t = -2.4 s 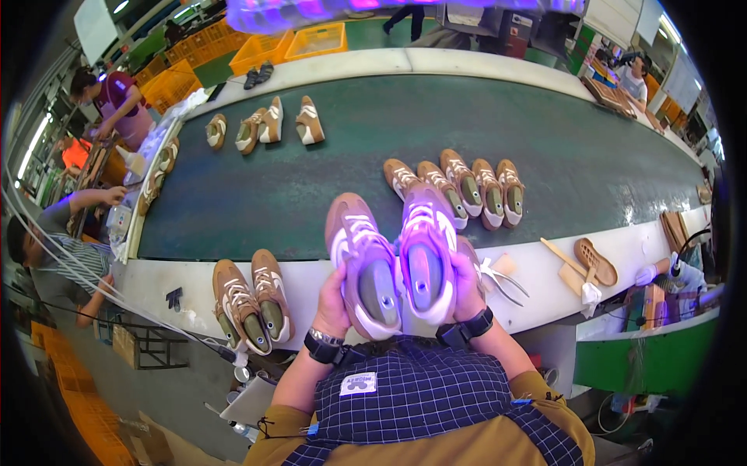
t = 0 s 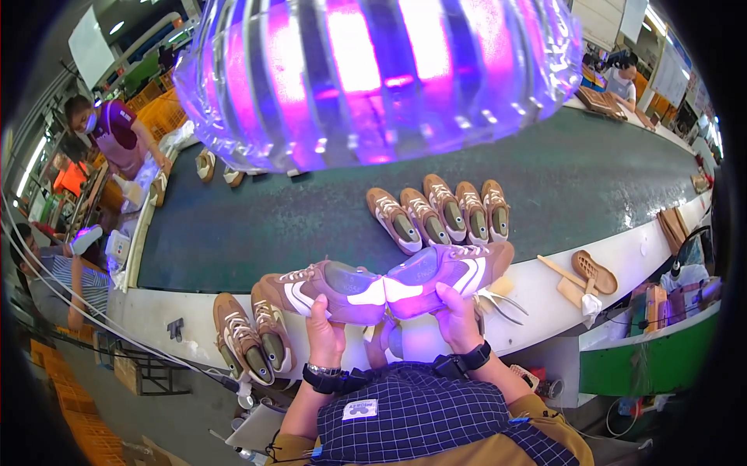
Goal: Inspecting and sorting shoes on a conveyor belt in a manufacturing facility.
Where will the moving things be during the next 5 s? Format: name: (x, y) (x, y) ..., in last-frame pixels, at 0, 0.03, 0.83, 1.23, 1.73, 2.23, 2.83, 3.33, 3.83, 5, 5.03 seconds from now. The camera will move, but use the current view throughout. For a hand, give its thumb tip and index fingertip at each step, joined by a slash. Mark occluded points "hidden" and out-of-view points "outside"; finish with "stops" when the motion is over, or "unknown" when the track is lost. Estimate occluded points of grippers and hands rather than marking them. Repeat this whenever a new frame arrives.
brown sneaker with white stripes: (324, 292) (325, 292) (176, 252) (167, 263) stops
brown sneaker with white stripes: (447, 277) (446, 277) (384, 266) (307, 141) stops
brown sneaker with white stripes: (383, 343) (383, 343) (383, 343) (383, 343) (375, 317) (323, 342) (325, 329) (311, 353) (316, 338) (328, 286) (327, 286)
brown sneaker with white stripes: (393, 219) (393, 219) (393, 219) (393, 219) (393, 219) (377, 220) (385, 249) (370, 249) (387, 291) (439, 264) (438, 264)
left hand: (321, 296)/(327, 284) (322, 296)/(327, 284) (171, 271)/(188, 260) (302, 298)/(310, 296) (384, 325)/(370, 318) (318, 356)/(332, 339) (311, 337)/(330, 321) (303, 361)/(316, 345) (308, 350)/(324, 328) (316, 293)/(322, 273) (315, 292)/(321, 274)
right hand: (441, 287)/(439, 272) (441, 287)/(439, 272) (403, 258)/(381, 254) (333, 170)/(330, 176) (403, 254)/(413, 244) (379, 241)/(396, 226) (393, 266)/(394, 259) (373, 253)/(374, 251) (414, 315)/(397, 284) (450, 265)/(439, 248) (449, 265)/(437, 249)

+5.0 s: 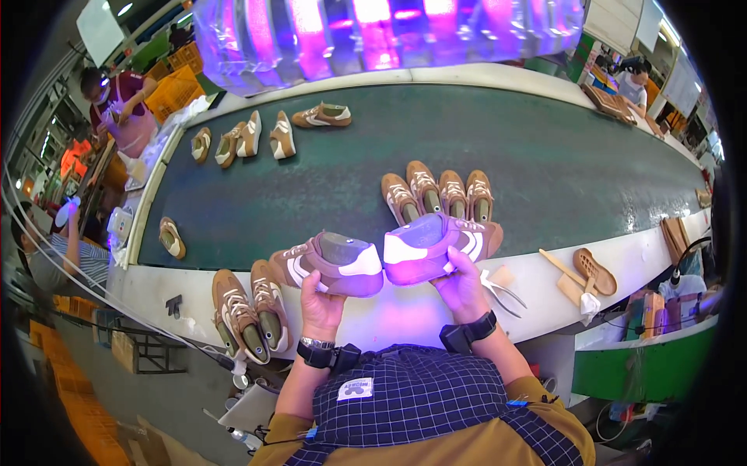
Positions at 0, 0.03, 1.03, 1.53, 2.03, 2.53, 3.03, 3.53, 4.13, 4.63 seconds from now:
brown sneaker with white stripes: (328, 264) (328, 265) (331, 262) (316, 265) (330, 280) (332, 313) stops
brown sneaker with white stripes: (441, 248) (440, 248) (438, 254) (438, 254) (427, 274) (424, 287) (492, 265) (494, 301) (486, 283) (414, 281)
left hand: (316, 272)/(324, 252) (315, 271)/(322, 254) (319, 269)/(328, 258) (313, 271)/(318, 257) (319, 281)/(329, 265) (315, 320)/(313, 313) (392, 308)/(397, 301) (443, 296)/(447, 300) (294, 282)/(282, 271) (261, 331)/(225, 321)
right hand: (452, 250)/(442, 233) (451, 250)/(440, 234) (447, 256)/(438, 246) (441, 264)/(438, 248) (446, 274)/(437, 256) (451, 274)/(431, 266) (516, 273)/(493, 262) (500, 315)/(486, 305) (504, 302)/(484, 284) (439, 291)/(416, 274)

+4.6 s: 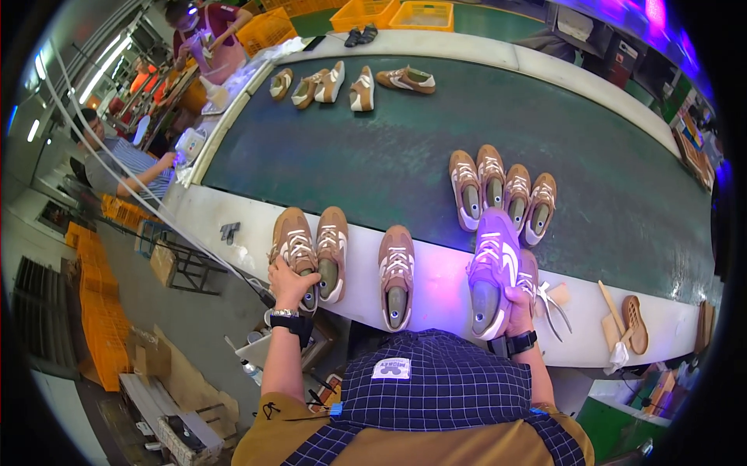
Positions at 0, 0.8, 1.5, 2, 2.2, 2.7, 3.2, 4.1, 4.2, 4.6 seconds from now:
brown sneaker with white stripes: (494, 273) (476, 283) (471, 275) (474, 257) (493, 239) (502, 257) (508, 251) (515, 255) (516, 256) (505, 263)
brown sneaker with white stripes: (331, 253) (332, 250) (381, 263) (407, 235) (433, 222) (407, 233) (394, 227) (399, 226) (398, 225) (395, 234)
brown sneaker with white stripes: (298, 254) (322, 260) stops
left hand: (316, 278)/(281, 259) (334, 254)/(331, 249) (383, 292)/(366, 265) (389, 281)/(380, 234) (401, 267)/(402, 203) (391, 226)/(412, 212) (382, 229)/(395, 221) (396, 229)/(406, 222) (395, 229)/(404, 220) (385, 235)/(398, 226)
right hand: (510, 291)/(491, 266) (497, 296)/(482, 275) (487, 288)/(471, 272) (495, 277)/(463, 250) (510, 265)/(477, 229) (518, 257)/(507, 235) (517, 250)/(507, 234) (516, 257)/(509, 245) (516, 258)/(512, 244) (517, 264)/(508, 248)

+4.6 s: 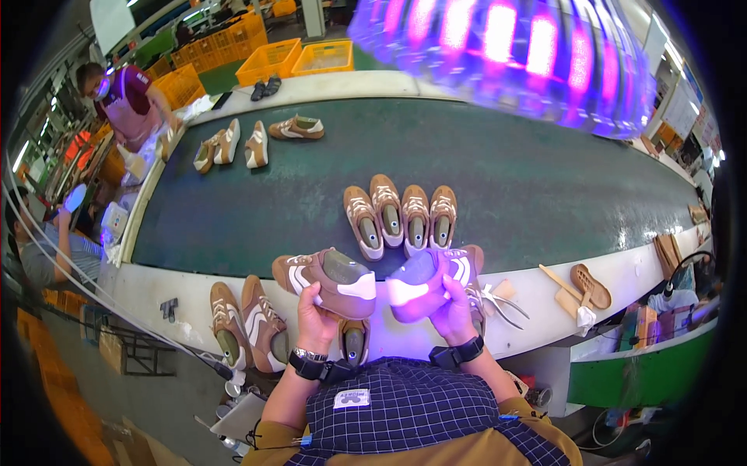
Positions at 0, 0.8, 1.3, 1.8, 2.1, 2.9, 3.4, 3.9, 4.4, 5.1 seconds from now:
brown sneaker with white stripes: (354, 338) (354, 338) (354, 338) (354, 338) (367, 319) (350, 291) (338, 285) (340, 280) (328, 284) (272, 271)
brown sneaker with white stripes: (434, 281) (432, 319) (427, 316) (429, 346) stops
brown sneaker with white stripes: (326, 281) (294, 295) stops
brown sneaker with white stripes: (363, 221) (354, 220) (354, 218) (423, 259) (430, 299) (455, 281) (454, 275) (451, 277) (450, 280) (427, 298)
left hand: (315, 285)/(325, 273) (380, 230)/(366, 224) (358, 225)/(349, 219) (351, 260)/(345, 247) (355, 289)/(360, 291) (334, 286)/(345, 269) (320, 283)/(331, 269) (324, 279)/(335, 266) (320, 286)/(328, 271) (256, 267)/(266, 253)
right hand: (448, 278)/(436, 265) (451, 315)/(431, 315) (442, 330)/(445, 324) (459, 260)/(412, 259) (456, 300)/(427, 293) (471, 288)/(456, 267) (463, 277)/(453, 263) (460, 279)/(451, 267) (454, 284)/(447, 271) (438, 295)/(424, 282)

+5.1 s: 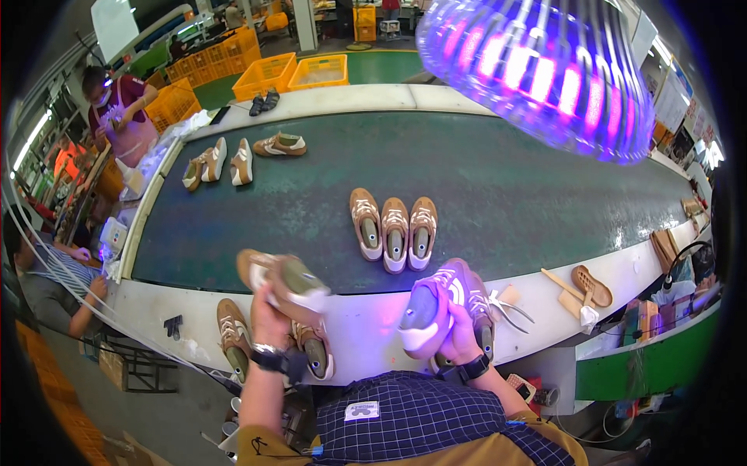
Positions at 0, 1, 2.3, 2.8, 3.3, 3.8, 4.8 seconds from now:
brown sneaker with white stripes: (284, 287) (192, 237) stops
brown sneaker with white stripes: (315, 347) (315, 347) (324, 325) (369, 282) (385, 288) (373, 314) (344, 281)
brown sneaker with white stripes: (437, 306) (354, 137) stops
brown sneaker with white stripes: (366, 223) (362, 222) (410, 296) (421, 282) (429, 273) (428, 293) (450, 276)
left hand: (267, 283)/(275, 269) (329, 253)/(330, 253) (341, 346)/(314, 319) (362, 325)/(331, 275) (366, 309)/(364, 274) (350, 308)/(369, 301) (323, 283)/(335, 272)
right hand: (450, 303)/(434, 291) (360, 217)/(378, 213) (432, 320)/(411, 306) (448, 323)/(427, 294) (450, 313)/(440, 274) (449, 299)/(428, 279) (452, 280)/(447, 267)

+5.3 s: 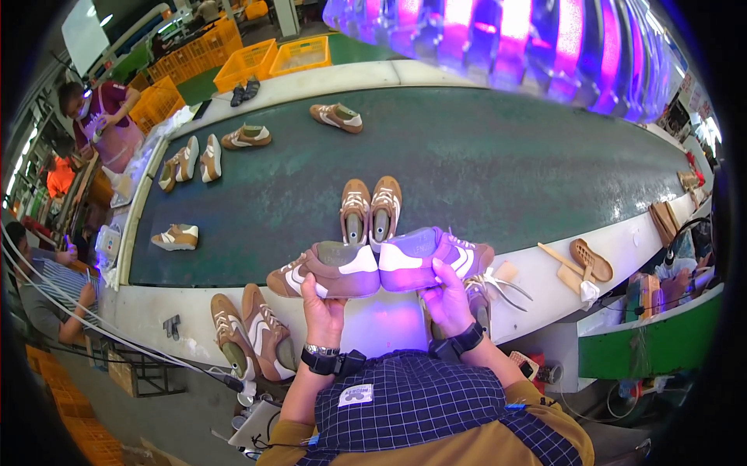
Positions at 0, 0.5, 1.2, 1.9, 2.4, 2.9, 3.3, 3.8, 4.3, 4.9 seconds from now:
brown sneaker with white stripes: (324, 270) (317, 272) (313, 282) (370, 317) stops
brown sneaker with white stripes: (435, 259) (438, 258) (436, 259) (405, 283) (404, 274) (435, 252) stops
brown sneaker with white stripes: (268, 332) (268, 332) (268, 332) (265, 327) (291, 298) (321, 262) (321, 267) (319, 268) (309, 270) (318, 268)
left hand: (307, 274)/(320, 261) (305, 277)/(312, 261) (304, 284)/(314, 272) (270, 332)/(261, 333) (279, 301)/(287, 286) (302, 267)/(313, 251) (305, 272)/(315, 257) (305, 274)/(315, 260) (302, 275)/(307, 259) (308, 273)/(316, 261)
right hand: (438, 262)/(432, 249) (438, 264)/(432, 250) (439, 272)/(433, 266) (417, 285)/(406, 262) (418, 278)/(405, 253) (441, 258)/(433, 243) stops

